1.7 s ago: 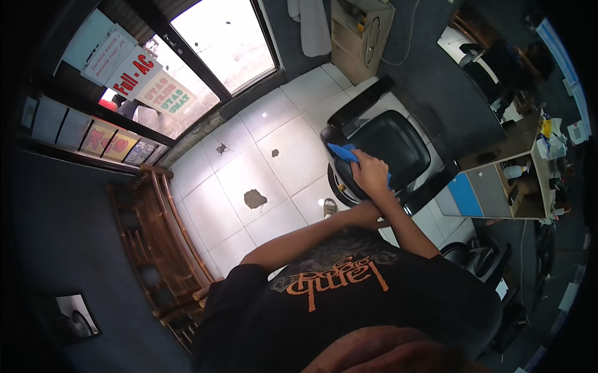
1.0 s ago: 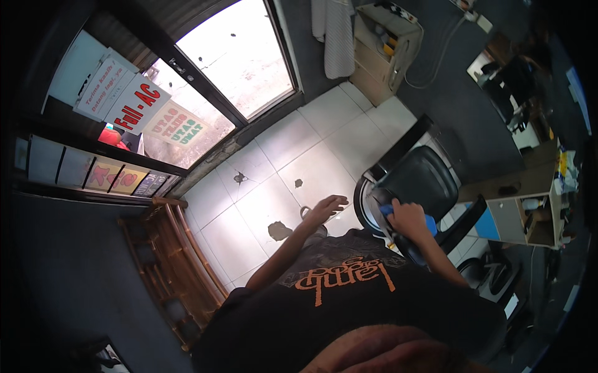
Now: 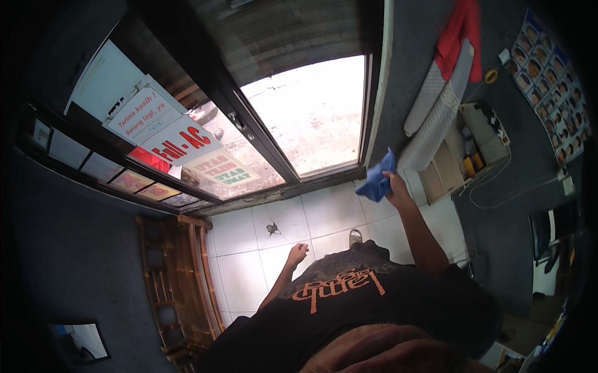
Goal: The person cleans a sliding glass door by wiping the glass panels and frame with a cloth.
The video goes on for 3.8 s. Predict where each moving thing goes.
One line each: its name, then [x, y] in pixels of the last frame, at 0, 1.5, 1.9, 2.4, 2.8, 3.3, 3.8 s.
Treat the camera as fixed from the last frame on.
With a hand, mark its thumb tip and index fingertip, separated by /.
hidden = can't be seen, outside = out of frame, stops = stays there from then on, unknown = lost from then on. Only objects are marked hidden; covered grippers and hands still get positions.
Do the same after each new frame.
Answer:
blue cleaning cloth: [377, 179] [341, 45] outside [298, 71] [299, 72] [300, 74] outside
left hand: [306, 245]/[307, 247] [271, 75]/[266, 64] [219, 46]/[211, 33] [222, 49]/[218, 32] [224, 47]/[221, 29] [224, 48]/[220, 31] [216, 53]/[210, 37]
right hand: [385, 171]/[382, 167] [334, 59]/[335, 42] outside [296, 86]/[287, 71] outside [299, 85]/[292, 68] outside

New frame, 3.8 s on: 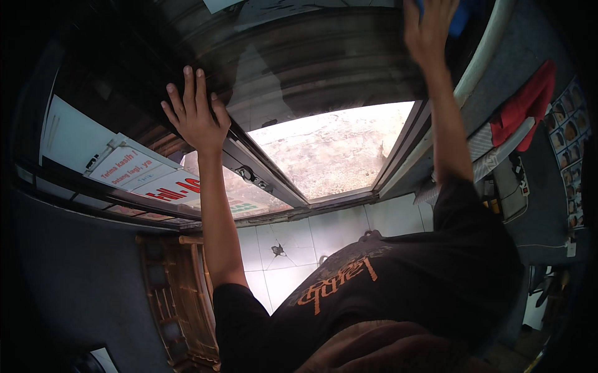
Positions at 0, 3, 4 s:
blue cleaning cloth: [452, 13] outside hidden
left hand: [212, 95]/[202, 71] [215, 91]/[205, 83] [212, 94]/[197, 85]

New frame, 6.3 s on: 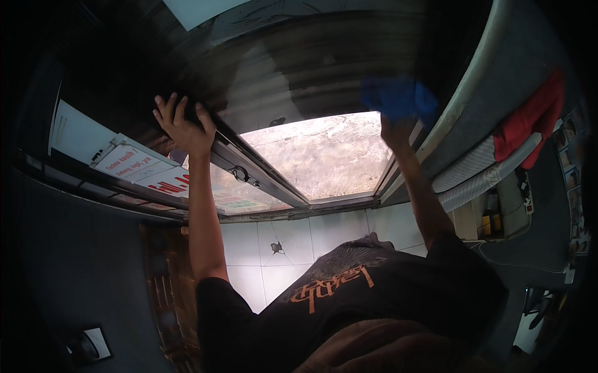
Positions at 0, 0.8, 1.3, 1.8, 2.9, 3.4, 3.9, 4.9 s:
blue cleaning cloth: [398, 98] [390, 56] [378, 122] hidden hidden hidden hidden [213, 44]
left hand: [198, 105]/[183, 98] [198, 105]/[184, 97] [197, 104]/[182, 98] [196, 104]/[180, 99] [203, 102]/[192, 94] [205, 103]/[194, 96] [217, 101]/[207, 90] [219, 100]/[215, 90]
right hand: [379, 112]/[385, 96] [360, 79]/[368, 61] [366, 135]/[372, 119] unknown

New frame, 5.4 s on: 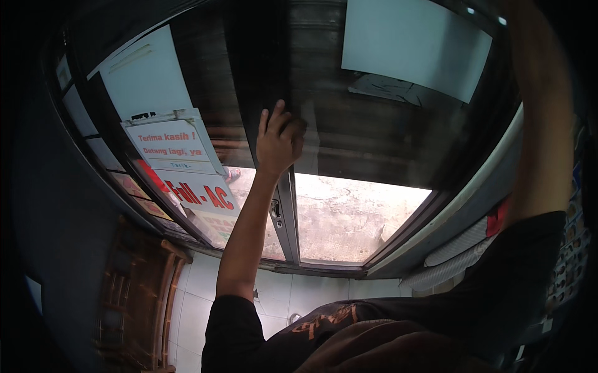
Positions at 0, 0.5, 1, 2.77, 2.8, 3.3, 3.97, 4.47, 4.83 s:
blue cleaning cloth: [371, 152] [394, 195] [407, 222] hidden hidden [453, 174] [386, 257] [400, 233] [402, 226]
left hand: [296, 132]/[298, 125] [283, 132]/[279, 123] [289, 130]/[282, 120] [282, 129]/[276, 120] [282, 128]/[275, 120] [285, 128]/[274, 117] stops

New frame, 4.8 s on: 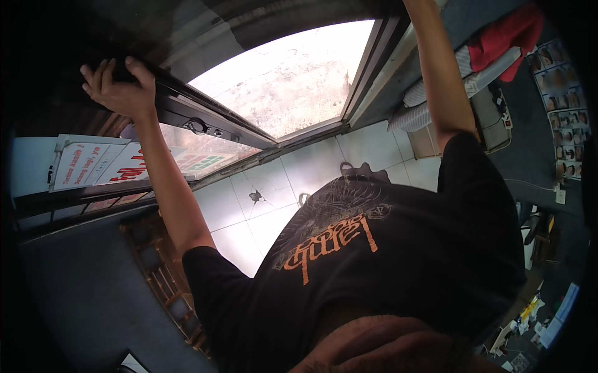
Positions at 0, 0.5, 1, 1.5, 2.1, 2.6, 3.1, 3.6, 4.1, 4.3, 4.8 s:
blue cleaning cloth: [359, 71] [360, 60] [348, 118] [453, 32] hidden hidden hidden outside hidden hidden [276, 101]
left hand: [132, 56]/[114, 60] [130, 61]/[110, 69] [131, 62]/[108, 72] [130, 61]/[110, 67] [146, 51]/[135, 47] [160, 35]/[154, 29] [150, 45]/[140, 44] [142, 53]/[127, 55] [143, 51]/[135, 50] [151, 51]/[138, 49] [150, 57]/[131, 55]
right hand: outside [342, 68]/[348, 55] [358, 105]/[347, 112] [414, 50]/[442, 45] unknown

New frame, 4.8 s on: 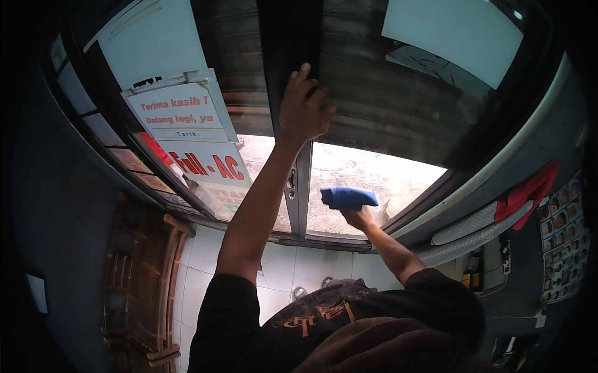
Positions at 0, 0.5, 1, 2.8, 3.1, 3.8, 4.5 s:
blue cleaning cloth: [348, 198] [375, 280] [386, 199] hidden hidden [386, 306] [393, 229]
left hand: [336, 105]/[323, 89] [321, 95]/[314, 85] [318, 92]/[310, 83] [319, 91]/[311, 83] [314, 92]/[304, 85] [312, 89]/[299, 83] [314, 92]/[304, 88]
right hand: [341, 209]/[339, 200] [384, 269]/[378, 276] [410, 197]/[401, 194] unknown

